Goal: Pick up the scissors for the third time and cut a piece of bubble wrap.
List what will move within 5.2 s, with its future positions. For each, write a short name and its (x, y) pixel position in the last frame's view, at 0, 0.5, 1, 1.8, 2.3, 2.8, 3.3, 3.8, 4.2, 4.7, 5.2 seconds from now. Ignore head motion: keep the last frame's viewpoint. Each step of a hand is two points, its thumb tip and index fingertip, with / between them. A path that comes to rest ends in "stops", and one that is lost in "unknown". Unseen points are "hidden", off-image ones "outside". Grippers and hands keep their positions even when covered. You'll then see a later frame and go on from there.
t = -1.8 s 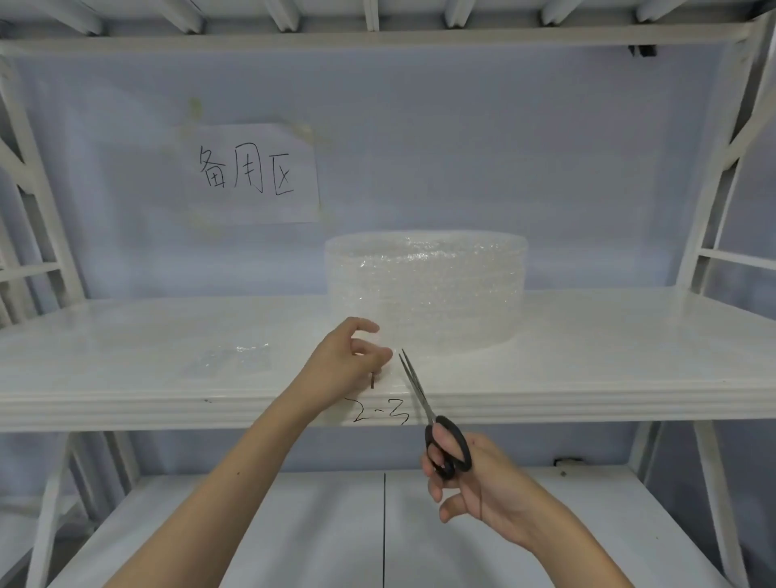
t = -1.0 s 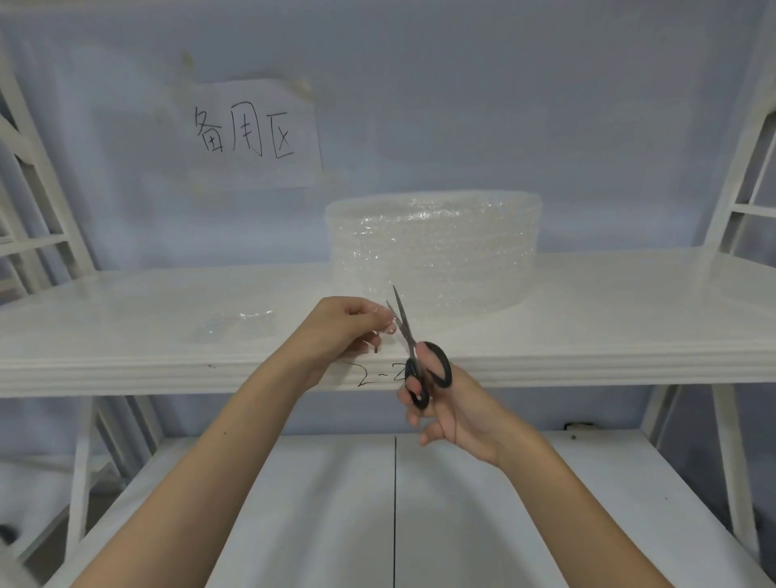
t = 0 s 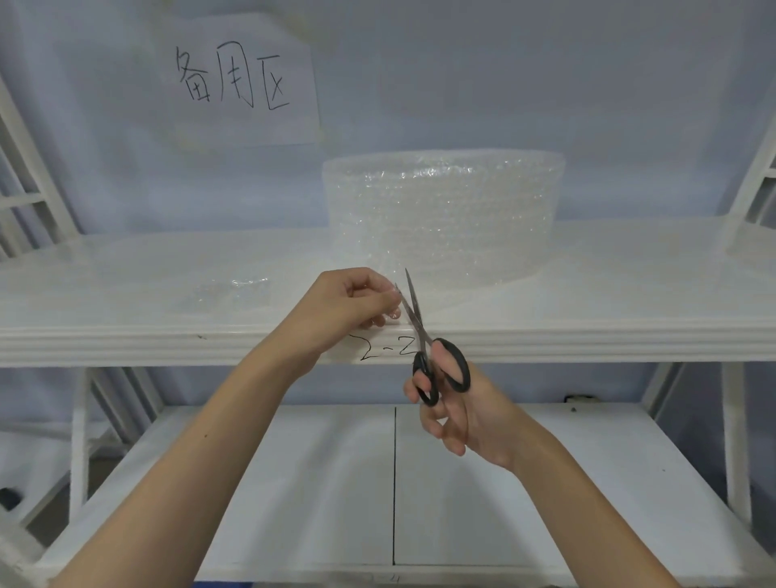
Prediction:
black-handled scissors: (427, 342) (432, 328) (433, 331) (419, 323) (420, 319) (419, 311) (412, 315) (415, 306) (409, 319) (409, 303) (404, 301)
left hand: (397, 295)/(396, 301) (394, 294)/(392, 302) (393, 290)/(392, 298) (391, 291)/(393, 298) (394, 297)/(392, 305) (394, 302)/(391, 308) (391, 254)/(391, 290) (386, 261)/(391, 279) (382, 265)/(385, 287) (387, 269)/(388, 291) (385, 271)/(384, 293)
right hand: (424, 346)/(424, 391) (431, 321)/(430, 377) (429, 332)/(435, 375) (413, 321)/(421, 373) (420, 311)/(422, 367) (412, 306)/(423, 358) (396, 318)/(417, 360) (408, 303)/(418, 356) (409, 310)/(411, 371) (407, 295)/(408, 352) (392, 301)/(404, 351)

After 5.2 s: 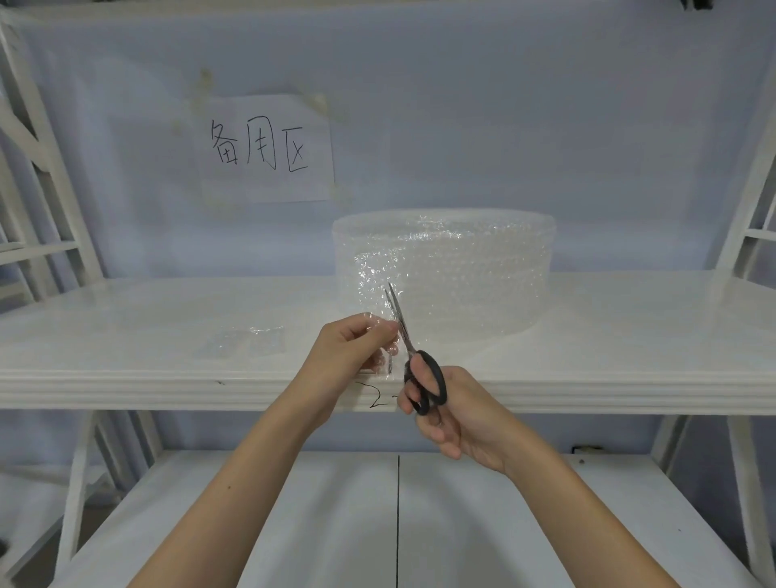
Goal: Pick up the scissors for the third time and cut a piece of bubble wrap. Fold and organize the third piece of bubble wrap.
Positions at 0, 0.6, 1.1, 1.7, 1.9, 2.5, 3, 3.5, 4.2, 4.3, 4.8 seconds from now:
black-handled scissors: (413, 354) (417, 339) (413, 330) (410, 321) (410, 315) (406, 299) (484, 303) (578, 300) (544, 337) (545, 337) (554, 338)
small cut piece of bubble wrap: (378, 319) (388, 331) (392, 334) (392, 349) (393, 351) (397, 390) (375, 369) (388, 364) (375, 354) (366, 353) (327, 334)
left hand: (396, 325)/(394, 345) (383, 289)/(399, 322) (397, 308)/(396, 322) (401, 327)/(399, 338) (402, 330)/(403, 344) (403, 356)/(399, 369) (372, 335)/(373, 347) (389, 329)/(387, 342) (373, 320)/(374, 333) (367, 321)/(366, 334) (325, 316)/(323, 325)
right hand: (403, 354)/(413, 400) (405, 343)/(422, 389) (405, 333)/(408, 380) (395, 320)/(409, 369) (396, 315)/(408, 362) (388, 297)/(407, 343) (463, 318)/(458, 337) (569, 308)/(582, 341) (561, 325)/(574, 331) (554, 317)/(566, 327) (335, 320)/(333, 331)

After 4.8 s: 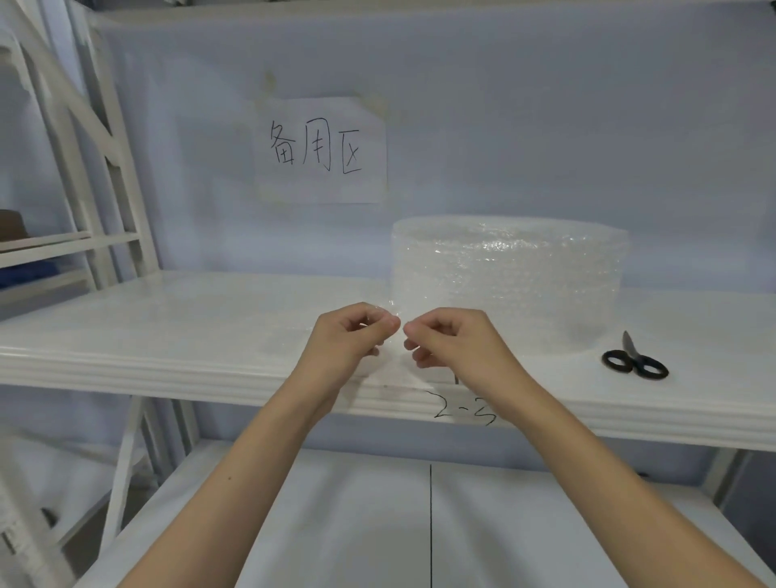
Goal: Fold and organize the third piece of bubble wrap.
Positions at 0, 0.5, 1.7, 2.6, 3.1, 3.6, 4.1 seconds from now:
small cut piece of bubble wrap: (399, 339) (390, 350) (384, 333) (368, 322) (350, 332) (357, 322) (351, 337)
left hand: (397, 321)/(396, 330) (368, 305)/(373, 295) (362, 329)/(381, 312) (360, 330)/(363, 347) (272, 304)/(285, 306) (252, 310)/(268, 305) (253, 310)/(269, 304)
right hand: (409, 326)/(405, 337) (387, 324)/(385, 327) (389, 317)/(385, 317) (367, 302)/(367, 303) (359, 314)/(363, 316) (363, 303)/(362, 303) (369, 323)/(369, 326)

